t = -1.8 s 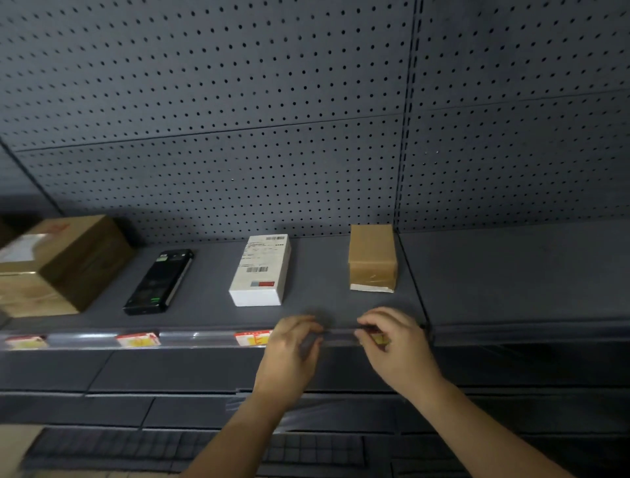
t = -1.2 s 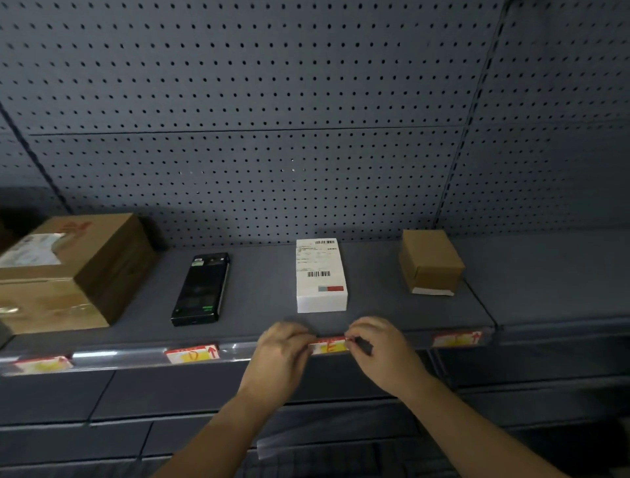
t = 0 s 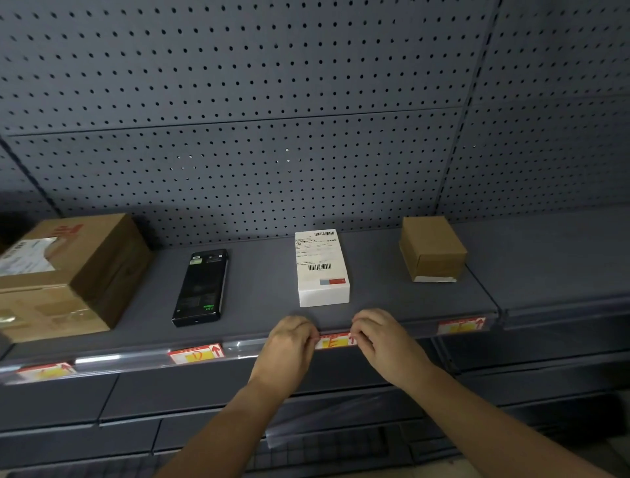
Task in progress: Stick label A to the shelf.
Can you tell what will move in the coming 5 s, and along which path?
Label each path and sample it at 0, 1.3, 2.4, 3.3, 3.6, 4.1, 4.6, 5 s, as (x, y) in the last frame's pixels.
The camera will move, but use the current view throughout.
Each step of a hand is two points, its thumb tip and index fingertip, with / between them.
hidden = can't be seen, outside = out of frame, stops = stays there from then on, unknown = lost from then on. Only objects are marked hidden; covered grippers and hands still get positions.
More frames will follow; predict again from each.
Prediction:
left hand: (313, 339)/(316, 341) (283, 349)/(282, 326) (165, 362)/(166, 359) (165, 358)/(165, 359) (166, 357)/(165, 359) (162, 353)/(163, 353) (91, 360)/(97, 344) outside/(7, 369)
right hand: (354, 333)/(351, 331) (324, 341)/(320, 316) (211, 354)/(213, 344) (217, 355)/(214, 350) (218, 351)/(216, 349) (203, 347)/(206, 336) (138, 349)/(143, 333) (41, 370)/(50, 360)

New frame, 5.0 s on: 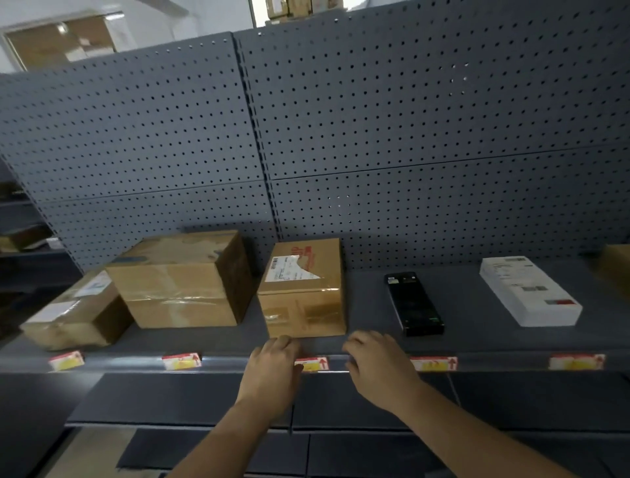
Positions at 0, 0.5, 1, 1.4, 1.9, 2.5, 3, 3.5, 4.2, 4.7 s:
left hand: (298, 365)/(303, 355) (275, 367)/(281, 362) (278, 367)/(284, 367) (281, 364)/(281, 366) (281, 363)/(283, 366) (282, 363)/(284, 364) (273, 356)/(273, 355) (220, 348)/(225, 337) (129, 347)/(139, 340) (153, 357)/(163, 353)
right hand: (345, 355)/(340, 349) (320, 364)/(319, 359) (320, 364)/(321, 365) (324, 360)/(322, 364) (327, 363)/(325, 366) (328, 362)/(325, 365) (310, 352)/(311, 345) (263, 332)/(267, 333) (156, 345)/(163, 345) (176, 356)/(182, 353)

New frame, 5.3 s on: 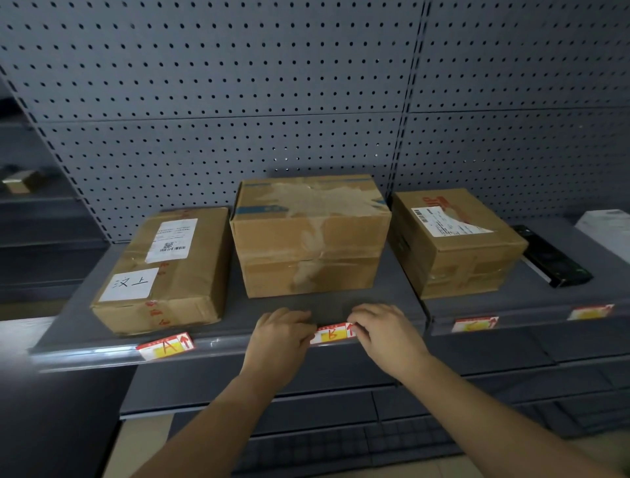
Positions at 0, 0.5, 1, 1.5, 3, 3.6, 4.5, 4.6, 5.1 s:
left hand: (310, 339)/(315, 334) (307, 342)/(315, 334) (312, 332)/(314, 335) (301, 338)/(303, 338) (297, 329)/(291, 311) (174, 353)/(181, 333) (128, 359)/(137, 350) (130, 358)/(139, 353) (138, 355)/(145, 351)
right hand: (355, 327)/(351, 326) (355, 329)/(350, 327) (356, 329)/(354, 332) (346, 330)/(346, 338) (322, 324)/(319, 301) (209, 341)/(208, 322) (171, 347)/(172, 337) (175, 348)/(176, 338) (185, 351)/(183, 343)

